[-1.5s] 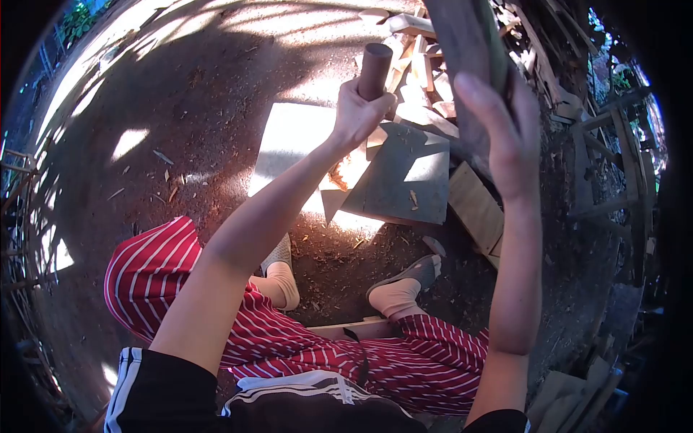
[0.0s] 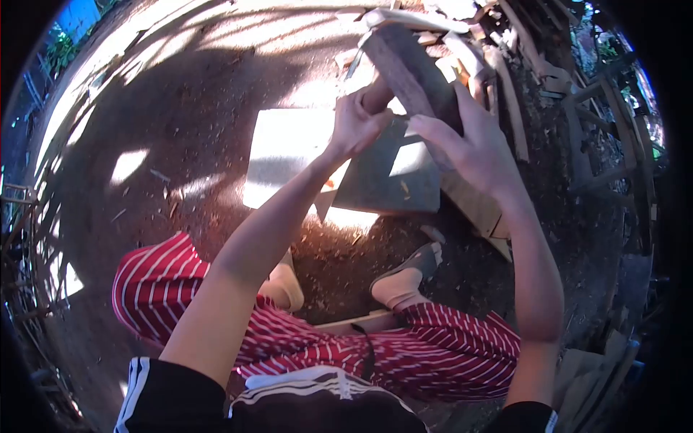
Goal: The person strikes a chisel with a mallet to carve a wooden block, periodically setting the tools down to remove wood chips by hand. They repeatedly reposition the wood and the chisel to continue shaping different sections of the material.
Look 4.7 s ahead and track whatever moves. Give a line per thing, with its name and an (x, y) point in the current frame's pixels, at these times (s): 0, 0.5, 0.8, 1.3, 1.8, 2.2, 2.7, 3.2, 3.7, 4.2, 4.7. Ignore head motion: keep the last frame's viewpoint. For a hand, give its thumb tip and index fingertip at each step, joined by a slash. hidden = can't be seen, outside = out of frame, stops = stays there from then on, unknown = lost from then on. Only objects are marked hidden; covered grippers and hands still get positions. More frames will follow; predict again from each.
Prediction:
chisel with round wooden handle: (365, 109) (392, 128) (348, 119) (365, 110) (372, 106) (377, 105) (390, 115) (391, 118) (392, 117) (383, 131) (340, 115)
dark wooden block mallet: (419, 87) (409, 158) (391, 147) (393, 146) (394, 147) (394, 148) (409, 153) (449, 83) (476, 74) (408, 141) (386, 147)
left hand: (387, 112)/(381, 108) (411, 125)/(407, 115) (372, 113)/(366, 114) (388, 99)/(382, 100) (394, 94)/(389, 94) (400, 94)/(394, 101) (412, 106)/(404, 101) (412, 113)/(405, 111) (414, 118)/(407, 114) (409, 125)/(402, 123) (368, 126)/(356, 125)
right hand: (420, 119)/(435, 100) (396, 154)/(416, 148) (386, 169)/(411, 148) (387, 168)/(410, 153) (386, 168)/(409, 158) (384, 168)/(409, 153) (402, 151)/(414, 148) (456, 107)/(464, 91) (447, 125)/(471, 75) (403, 153)/(415, 145) (380, 169)/(401, 159)

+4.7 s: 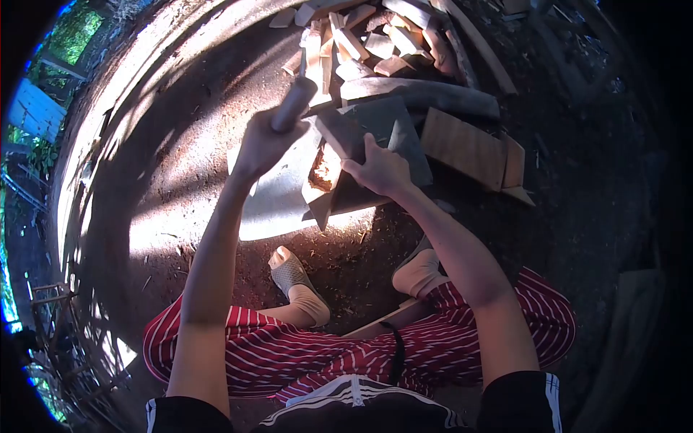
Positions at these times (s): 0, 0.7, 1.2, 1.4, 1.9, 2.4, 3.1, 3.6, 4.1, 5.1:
chisel with round wooden handle: (276, 133) (260, 203) (235, 148) (222, 139) (239, 104) (275, 100) (284, 101) (290, 100) (292, 105) (332, 116)
dark wooden block mallet: (346, 140) (400, 147) (400, 147) (400, 147) (400, 147) (400, 147) (396, 140) (398, 140) (265, 14) outside
pale wooden block with carved mortise: (323, 175) (332, 193) (320, 233) (320, 165) (327, 169) (327, 171) stops
left hand: (307, 131)/(297, 135) (297, 215)/(299, 171) (266, 132)/(266, 125) (253, 113)/(251, 115) (254, 69)/(248, 86) (291, 62)/(284, 77) (292, 67)/(293, 83) (300, 69)/(296, 81) (311, 72)/(300, 74) (354, 96)/(338, 90)
right hand: (347, 165)/(369, 145) (362, 186)/(344, 156) (350, 238)/(330, 251) (332, 208)/(356, 187) (335, 221)/(355, 184) (327, 226)/(353, 188) (396, 163)/(415, 140) (395, 159)/(411, 143) (261, 51)/outside (326, 41)/outside

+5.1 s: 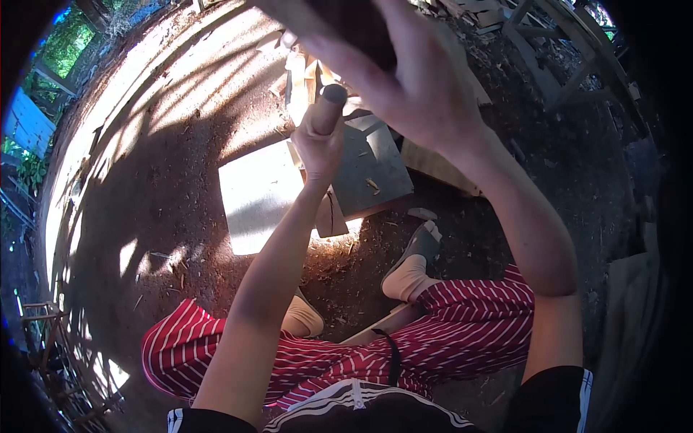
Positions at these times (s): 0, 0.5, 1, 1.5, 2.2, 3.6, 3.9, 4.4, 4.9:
chisel with round wooden handle: (321, 132) (272, 115) (291, 125) (302, 121) (307, 124) (331, 148) (330, 150) (330, 149) (325, 155)
dark wooden block mallet: (341, 22) (362, 165) (362, 184) (363, 185) (362, 185) (472, 68) (462, 79) (379, 131) (392, 158)
left hand: (340, 113)/(326, 108) (291, 83)/(285, 101) (306, 84)/(300, 110) (322, 87)/(315, 102) (328, 86)/(321, 101) (362, 131)/(349, 118) (362, 134)/(348, 123) (357, 131)/(345, 122) (354, 143)/(341, 128)
right hand: (328, 65)/(346, 9) (363, 181)/(378, 165) (362, 203)/(379, 182) (362, 204)/(379, 184) (362, 204)/(379, 183) (427, 133)/(437, 90) (419, 138)/(453, 83) (380, 160)/(400, 103) (376, 188)/(397, 154)

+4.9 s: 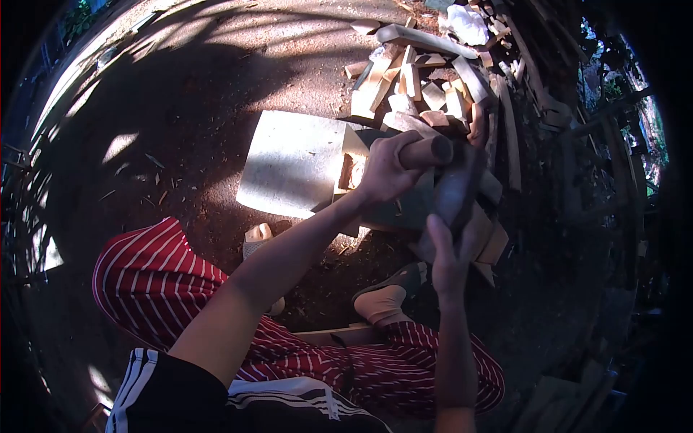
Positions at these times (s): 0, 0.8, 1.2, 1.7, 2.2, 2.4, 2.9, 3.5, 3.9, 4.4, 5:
chisel with round wooden handle: (396, 161) (405, 147) (344, 106) (351, 108) (363, 96) (365, 98) (367, 96) (383, 98) (390, 109) (394, 106) (396, 113)
dark wooden block mallet: (455, 200) (363, 228) (358, 226) (358, 226) (358, 226) (357, 225) (358, 224) (364, 223) (512, 82) (454, 75) (454, 87)
left hand: (428, 167)/(424, 148) (439, 156)/(435, 148) (361, 79)/(351, 90) (366, 77)/(356, 84) (388, 69)/(374, 76) (389, 72)/(377, 78) (390, 67)/(380, 73) (411, 76)/(393, 72) (416, 88)/(400, 86) (424, 93)/(408, 85) (425, 105)/(414, 87)
right hand: (434, 219)/(458, 199) (354, 248)/(380, 228) (353, 249)/(379, 229) (353, 250)/(377, 235) (354, 251)/(378, 233) (353, 252)/(378, 232) (353, 252)/(379, 229) (357, 247)/(380, 229) (478, 93)/(492, 79) (443, 86)/(462, 65) (456, 104)/(474, 85)

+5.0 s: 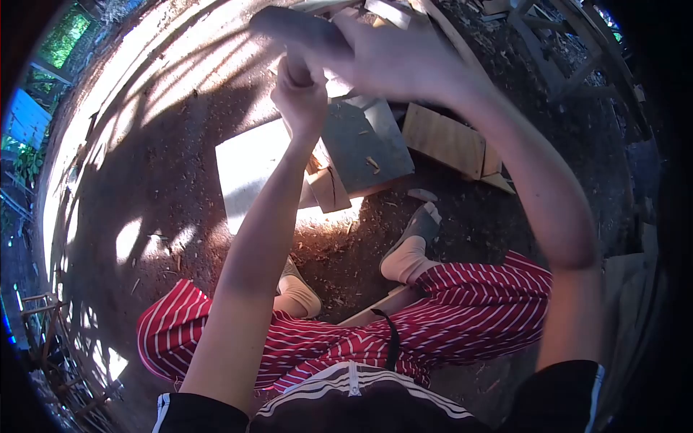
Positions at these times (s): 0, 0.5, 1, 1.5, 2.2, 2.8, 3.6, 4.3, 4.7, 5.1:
chisel with round wooden handle: (302, 89) (311, 96) (291, 88) (244, 99) (281, 86) (292, 96) (307, 105) (273, 96) (277, 95) (266, 91)
dark wooden block mallet: (314, 38) (368, 52) (332, 205) (331, 204) (331, 206) (383, 112) (365, 87) (334, 207) (338, 208) (352, 165)
left hand: (322, 65)/(304, 57) (327, 74)/(316, 69) (307, 58)/(298, 65) (239, 62)/(238, 74) (294, 57)/(288, 69) (307, 69)/(298, 73) (325, 85)/(316, 84) (283, 65)/(279, 74) (288, 62)/(282, 72) (274, 62)/(265, 69)
right hand: (316, 53)/(340, 20) (364, 74)/(370, 71) (345, 229)/(355, 204) (344, 230)/(353, 198) (343, 231)/(354, 202) (381, 134)/(395, 114) (350, 127)/(364, 92) (348, 235)/(363, 206) (350, 234)/(364, 207) (350, 189)/(362, 171)

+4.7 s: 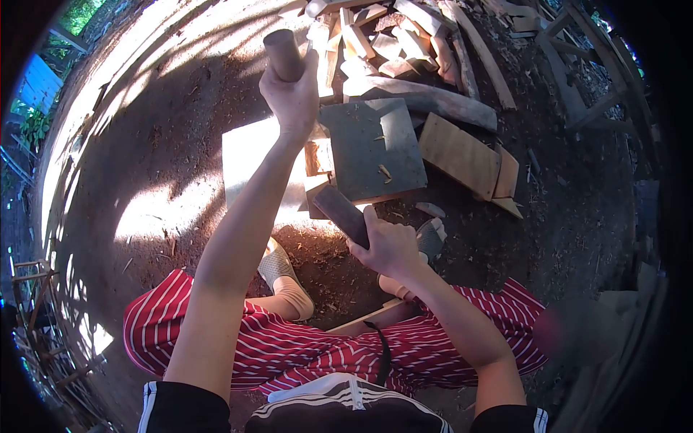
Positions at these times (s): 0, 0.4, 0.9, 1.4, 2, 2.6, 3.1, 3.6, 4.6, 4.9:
chisel with round wooden handle: (296, 89) (283, 83) (308, 93) (325, 101) (320, 109) (285, 89) (289, 81) (270, 104) (285, 78) (284, 78)
dark wooden block mallet: (345, 216) (366, 174) (313, 23) outside (431, 20) (339, 204) (321, 209) (333, 200) (343, 207) (343, 207)
left hand: (312, 55)/(304, 65) (297, 53)/(285, 59) (331, 69)/(317, 59) (348, 80)/(333, 71) (344, 88)/(328, 79) (296, 62)/(287, 68) (313, 61)/(302, 65) (275, 64)/(269, 76) (303, 38)/(293, 50) (298, 38)/(289, 51)
right hand: (355, 245)/(372, 219) (362, 200)/(376, 181) (331, 61)/(357, 23) (337, 54)/outside (361, 77)/(387, 24) (352, 231)/(368, 199) (333, 235)/(344, 201) (349, 223)/(358, 195) (357, 233)/(369, 200) (356, 234)/(368, 198)

